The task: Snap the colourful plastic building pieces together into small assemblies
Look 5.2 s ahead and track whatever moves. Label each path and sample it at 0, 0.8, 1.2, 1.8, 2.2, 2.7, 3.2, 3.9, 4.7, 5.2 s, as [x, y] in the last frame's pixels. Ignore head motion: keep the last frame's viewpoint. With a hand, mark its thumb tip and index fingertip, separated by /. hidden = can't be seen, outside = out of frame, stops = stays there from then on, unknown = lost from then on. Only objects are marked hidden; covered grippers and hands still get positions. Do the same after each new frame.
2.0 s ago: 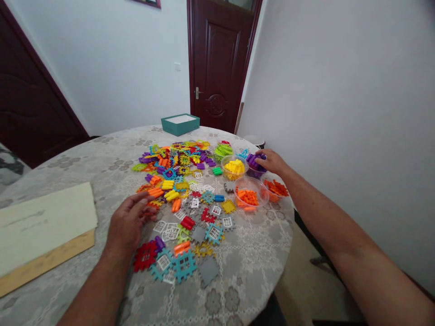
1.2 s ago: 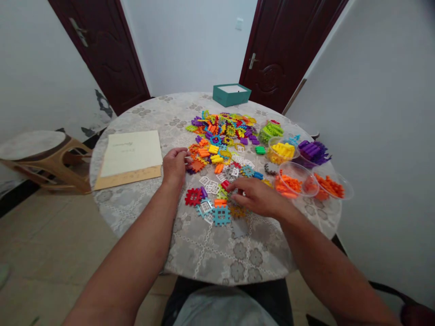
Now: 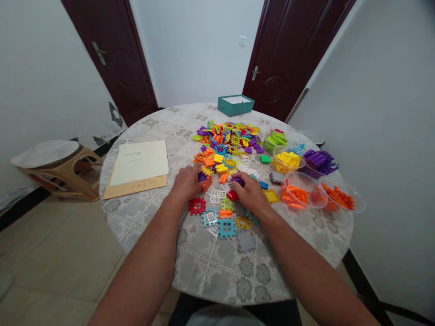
purple ridged piece: [237, 180] [228, 176] [225, 181] [223, 179] [224, 177] [217, 175] [195, 169] [194, 169] [217, 185] [219, 188]
purple square tile: [202, 177] [214, 181] [222, 185] [224, 185] [225, 182] [216, 178] [194, 172] [195, 172] hidden hidden
purple ridged piece: hidden hidden hidden hidden hidden hidden hidden [205, 143] [230, 177] [231, 177]
orange ridged piece: hidden hidden hidden hidden hidden hidden hidden hidden [221, 179] [230, 178]
right hand: [233, 183]/[230, 179] [227, 180]/[226, 172] [228, 184]/[223, 175] [229, 179]/[227, 174] [228, 183]/[225, 173] [232, 179]/[229, 171] [220, 152]/[215, 149] [203, 146]/[202, 142] [232, 173]/[232, 172] [234, 173]/[234, 172]

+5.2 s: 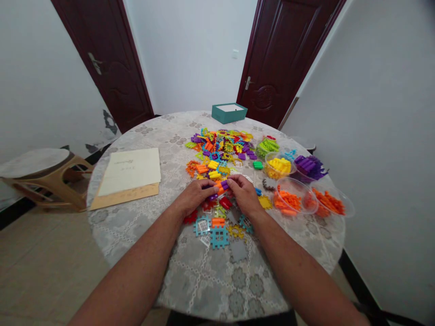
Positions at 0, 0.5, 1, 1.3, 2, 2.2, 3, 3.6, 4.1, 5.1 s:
purple ridged piece: [213, 197] [207, 192] [202, 186] [206, 185] [214, 186] [215, 186] [220, 187] [220, 188] [244, 173] hidden
purple square tile: hidden hidden hidden [205, 188] [214, 190] [215, 190] [219, 193] [219, 193] [242, 177] hidden
purple ridged piece: [225, 185] [240, 177] [232, 183] [222, 185] [215, 181] [215, 182] [221, 182] [221, 184] [246, 167] hidden
left hand: [221, 189]/[220, 191] [215, 184]/[211, 189] [210, 178]/[209, 176] [204, 173]/[210, 177] [216, 195]/[217, 173] [218, 196]/[219, 173] [225, 196]/[227, 178] [223, 199]/[227, 178] [215, 179]/[212, 170] [208, 179]/[207, 174]
right hand: [228, 180]/[228, 180] [241, 174]/[242, 175] [233, 181]/[232, 178] [225, 188]/[227, 182] [219, 194]/[219, 190] [220, 193]/[219, 186] [220, 191]/[219, 183] [221, 192]/[220, 183] [244, 172]/[247, 165] [323, 161]/[324, 160]

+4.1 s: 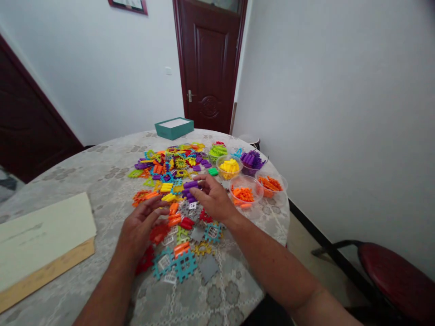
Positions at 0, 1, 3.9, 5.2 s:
left hand: [164, 208]/[162, 197] [159, 209]/[159, 203] [170, 213]/[171, 210] [169, 213]/[171, 210]
right hand: [190, 190]/[192, 182] [260, 154]/[261, 153] [240, 185]/[240, 186] [250, 149]/[247, 149]

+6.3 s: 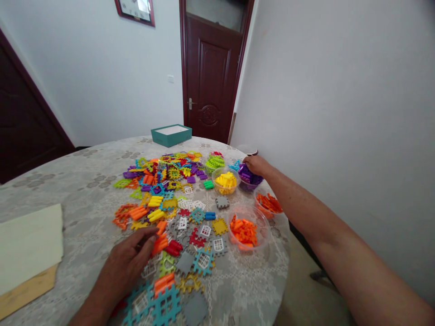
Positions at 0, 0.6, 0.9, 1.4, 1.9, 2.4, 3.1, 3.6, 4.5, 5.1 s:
left hand: [155, 237]/[158, 231] [156, 236]/[158, 230] [152, 236]/[155, 229] [214, 210]/[212, 194] [225, 207]/[220, 199] [225, 206]/[218, 199] [170, 229]/[173, 220] [120, 233]/[125, 227] [112, 236]/[117, 228] [108, 235]/[113, 228]
right hand: [247, 164]/[243, 163] [266, 236]/[256, 221] [253, 243]/[247, 241] [252, 246]/[245, 244] [251, 231]/[245, 224] [251, 229]/[245, 217] [247, 256]/[242, 260] stops

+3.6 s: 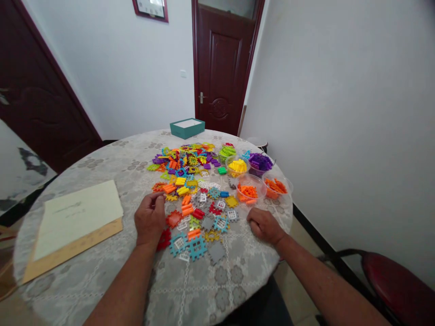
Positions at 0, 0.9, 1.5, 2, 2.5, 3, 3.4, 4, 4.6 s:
left hand: [162, 197]/[164, 194] [157, 198]/[159, 195] [153, 199]/[155, 195] [156, 203]/[152, 192] [166, 198]/[161, 190] [170, 207]/[169, 200] [176, 204]/[176, 198] [176, 200]/[172, 193] [169, 203]/[173, 193]
right hand: [254, 223]/[250, 225] [255, 222]/[251, 224] [255, 224]/[251, 226] [255, 223]/[252, 225] [255, 222]/[252, 225] [256, 222]/[253, 224] [255, 222]/[252, 225] [222, 223]/[214, 225] [197, 208]/[193, 203]

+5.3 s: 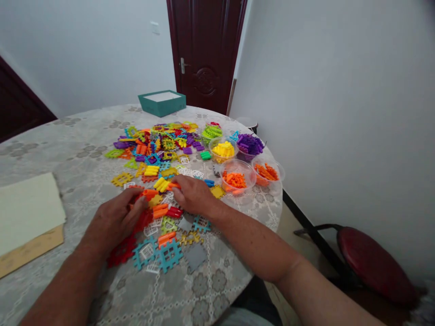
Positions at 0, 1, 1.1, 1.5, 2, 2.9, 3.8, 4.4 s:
orange ridged piece: hidden [178, 181] [176, 184] [166, 194] [167, 190] [237, 183] stops
orange ridged piece: [160, 211] [160, 212] [159, 210] [156, 201] [163, 199] [235, 189] stops
orange ridged piece: [167, 239] [167, 239] [167, 239] [167, 239] [167, 239] [167, 239] [167, 245] [178, 194]
turquoise window tile: [169, 255] [169, 255] [169, 255] [169, 255] [169, 255] [169, 255] [177, 271] [170, 280]
left hand: [147, 200]/[146, 195] [156, 216]/[158, 202] unknown
right hand: [172, 190]/[170, 184] [180, 184]/[177, 179] [179, 187]/[176, 182] [168, 200]/[165, 197] [165, 197]/[160, 191] [246, 172]/[245, 164] [169, 251]/[156, 251] [182, 198]/[178, 190]

